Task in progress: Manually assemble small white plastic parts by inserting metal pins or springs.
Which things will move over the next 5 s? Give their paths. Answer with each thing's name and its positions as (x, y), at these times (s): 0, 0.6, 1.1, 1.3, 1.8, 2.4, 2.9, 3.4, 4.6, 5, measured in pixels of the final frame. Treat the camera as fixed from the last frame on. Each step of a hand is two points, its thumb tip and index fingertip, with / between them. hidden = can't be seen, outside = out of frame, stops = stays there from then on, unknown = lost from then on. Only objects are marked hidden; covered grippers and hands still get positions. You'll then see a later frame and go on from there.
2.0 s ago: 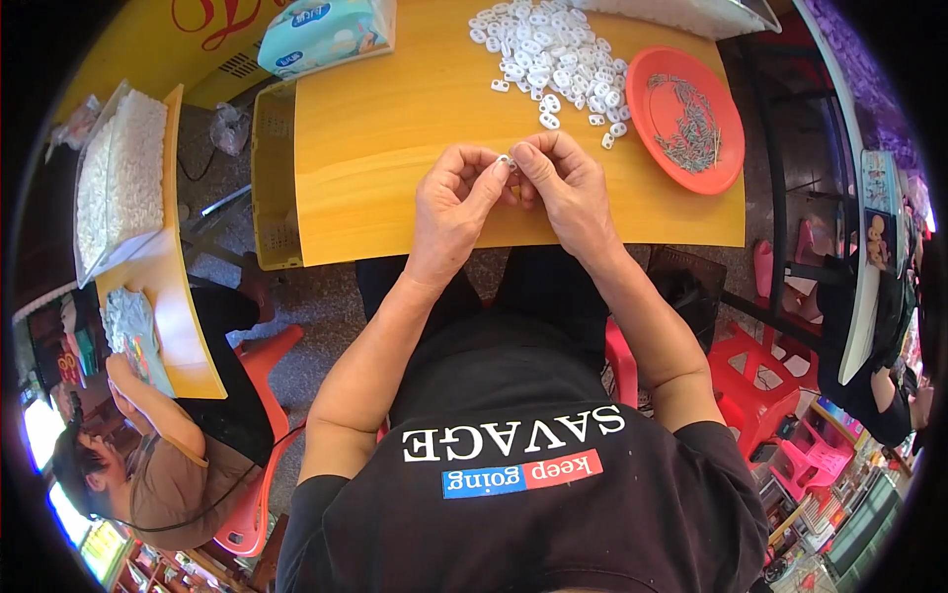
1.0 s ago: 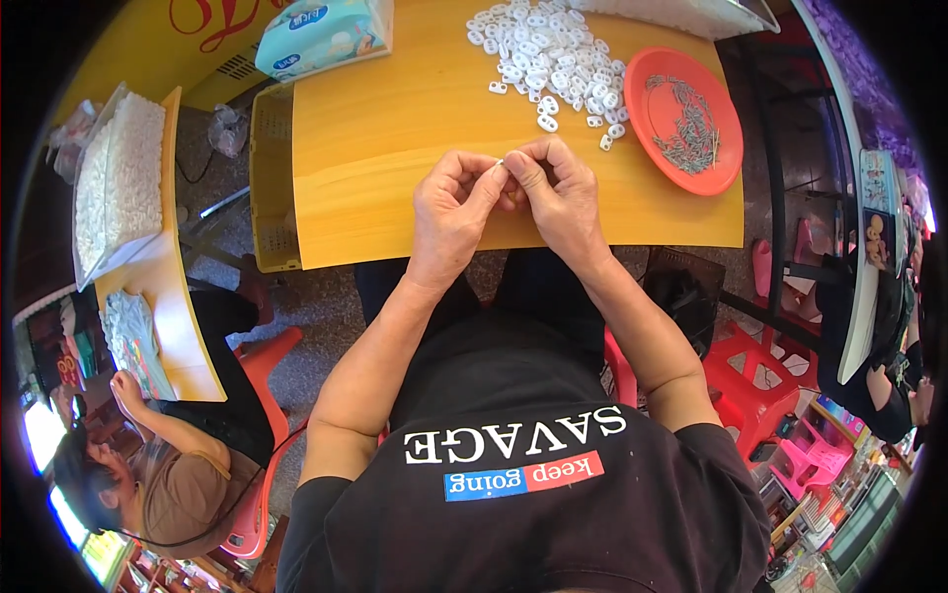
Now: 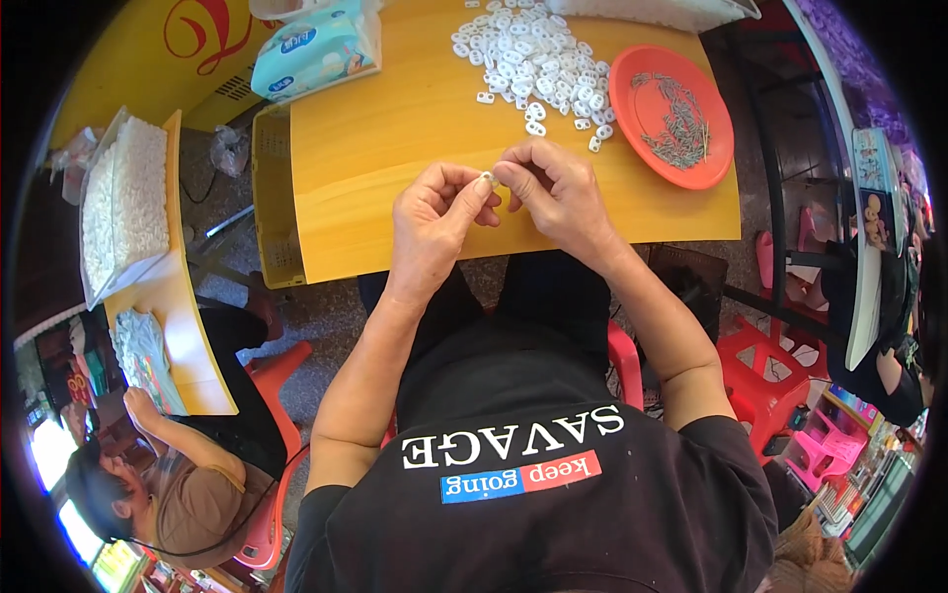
small white two-hole plastic insert: (486, 176) (488, 172) (485, 171) (485, 170) (480, 173) (480, 174) (493, 176) (491, 171) (468, 206) (455, 212)
white oval plastic shell: hidden hidden hidden hidden (504, 162) (509, 159) (514, 157) (503, 164) (470, 199) (457, 209)
left hand: (486, 181)/(487, 183) (486, 178)/(486, 180) (480, 175)/(481, 172) (478, 173)/(480, 172) (474, 176)/(478, 172) (473, 175)/(477, 172) (487, 177)/(488, 177) (488, 175)/(490, 177) (471, 205)/(497, 185) (463, 220)/(486, 200)
right hand: (500, 170)/(505, 170) (511, 158)/(509, 161) (538, 157)/(550, 149) (533, 162)/(538, 150) (510, 171)/(506, 150) (513, 172)/(498, 152) (529, 162)/(516, 144) (518, 171)/(508, 151) (492, 195)/(478, 140) (480, 211)/(469, 147)

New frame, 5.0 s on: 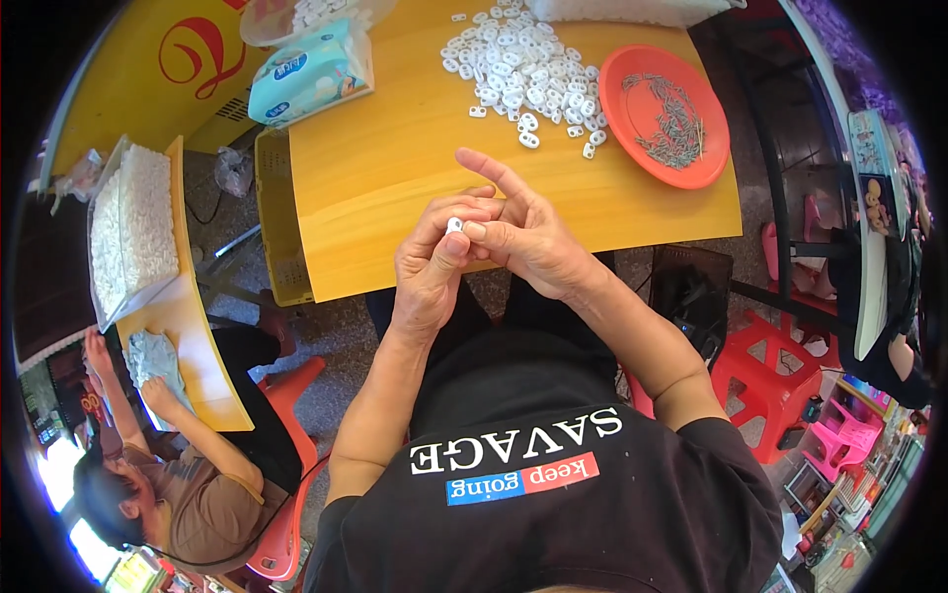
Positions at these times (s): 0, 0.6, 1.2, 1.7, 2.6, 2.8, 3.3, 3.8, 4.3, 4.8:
small white two-hole plastic insert: (453, 228) (264, 211) hidden hidden hidden hidden hidden hidden hidden hidden
white oval plastic shell: (455, 225) (264, 210) hidden hidden hidden hidden hidden hidden hidden hidden
small white two-hole plastic insert: hidden hidden hidden hidden (533, 128) (529, 137) (522, 158) (515, 181) (521, 185) (507, 191)
left hand: (460, 236)/(483, 215) (280, 201)/(266, 188) (434, 191)/(431, 163) (522, 141)/(518, 129) (523, 133)/(514, 125) (520, 137)/(516, 129) (495, 179)/(510, 173) (496, 180)/(504, 172) (511, 198)/(514, 182) (502, 197)/(501, 187)
right hand: (477, 227)/(464, 163) (544, 137)/(544, 125) (544, 141)/(540, 129) (550, 154)/(539, 134) (554, 141)/(546, 121) (540, 145)/(529, 126) (518, 173)/(520, 161) (533, 181)/(518, 160) (540, 188)/(543, 180) (587, 162)/(589, 153)

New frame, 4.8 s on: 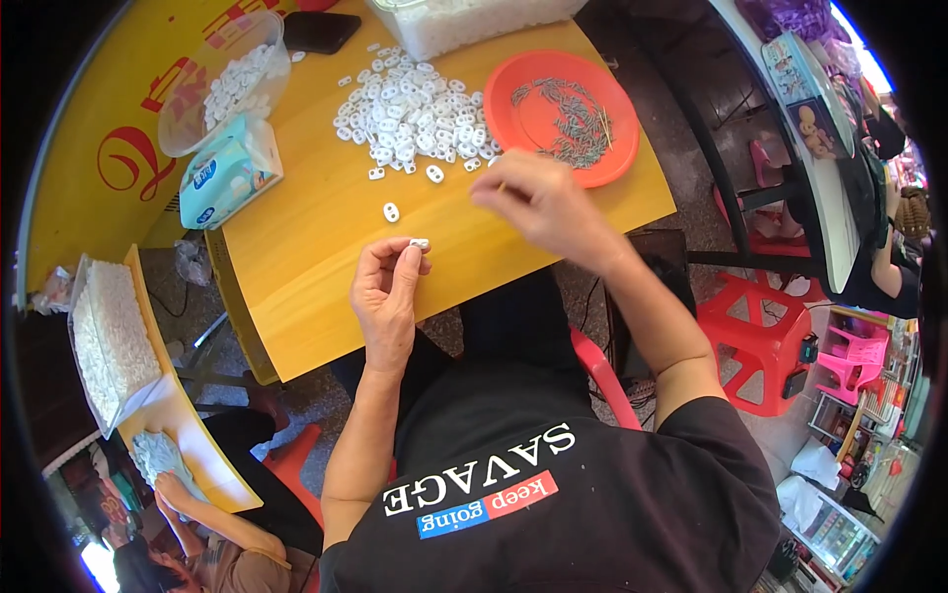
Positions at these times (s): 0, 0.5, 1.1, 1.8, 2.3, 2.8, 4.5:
thin metal pin: hidden hidden hidden hidden (419, 231) (423, 240) (414, 251)
right hand: (486, 194)/(487, 183) (563, 101)/(563, 94) (543, 106)/(542, 100) (543, 83)/(536, 71) (434, 215)/(418, 216) (428, 219)/(417, 230) (419, 244)/(422, 242)

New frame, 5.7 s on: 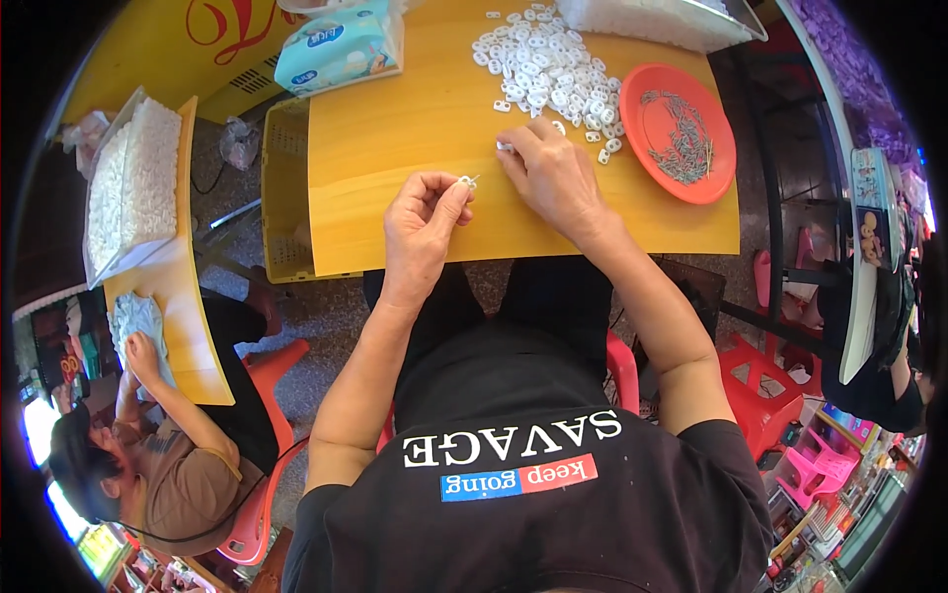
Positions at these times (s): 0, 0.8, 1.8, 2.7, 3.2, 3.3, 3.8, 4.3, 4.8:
small white two-hole plastic insert: (467, 182) (490, 177) (492, 176) (490, 190) (494, 207) (485, 205) (264, 167) hidden hidden
white oval plastic shell: (504, 147) (518, 152) (509, 166) (492, 184) (487, 207) (479, 204) (265, 167) hidden hidden
left hand: (462, 186)/(463, 185) (484, 180)/(485, 175) (487, 178)/(488, 178) (485, 193)/(496, 167) (505, 215)/(523, 200) (495, 212)/(513, 201) (278, 163)/(253, 149) (399, 165)/(387, 136) (485, 193)/(488, 170)
right hand: (507, 151)/(513, 144) (524, 156)/(514, 143) (522, 166)/(509, 149) (511, 180)/(498, 133) (503, 205)/(502, 125) (498, 207)/(492, 129) (588, 153)/(587, 137) (587, 160)/(590, 150) (551, 166)/(554, 161)

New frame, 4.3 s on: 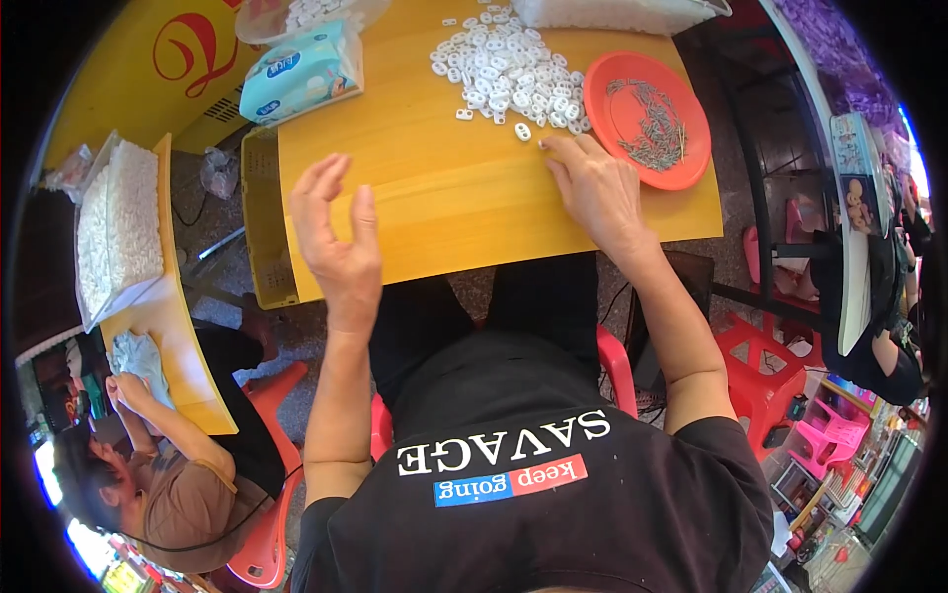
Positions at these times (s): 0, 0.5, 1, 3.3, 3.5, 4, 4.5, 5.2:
small white two-hole plastic insert: hidden hidden (501, 187) (480, 189) (481, 190) hidden hidden (479, 190)
left hand: (365, 188)/(349, 161) (453, 205)/(454, 182) (491, 206)/(492, 180) (470, 200)/(468, 190) (470, 200)/(468, 190) unknown
right hand: (556, 159)/(557, 148) (519, 169)/(522, 164) (506, 177)/(498, 153) (618, 98)/(622, 92) (621, 99)/(623, 93) (623, 113)/(627, 107) (615, 107)/(613, 97) (628, 84)/(629, 81)

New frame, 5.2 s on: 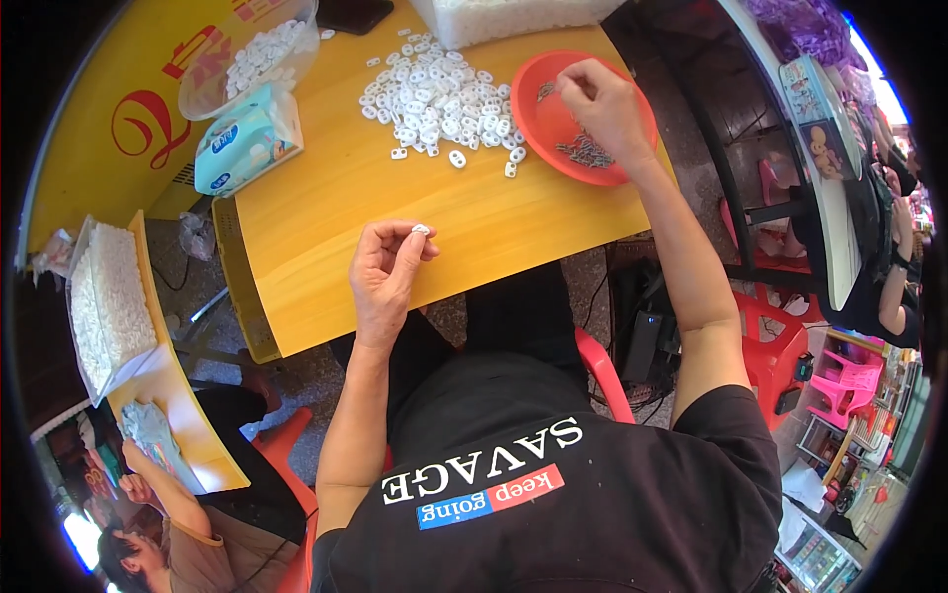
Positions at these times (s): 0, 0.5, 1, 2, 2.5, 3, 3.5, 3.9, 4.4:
small white two-hole plastic insert: (421, 228) (420, 222) (413, 220) (412, 216) (410, 216) (403, 213) (406, 219) (411, 222) (408, 231)
right hand: (559, 85)/(560, 81) (478, 169)/(462, 165) (429, 206)/(421, 207) (422, 202)/(419, 204) (420, 206)/(419, 206) (414, 206)/(413, 208) (426, 210)/(427, 200) (424, 219)/(431, 212) (418, 223)/(424, 225)

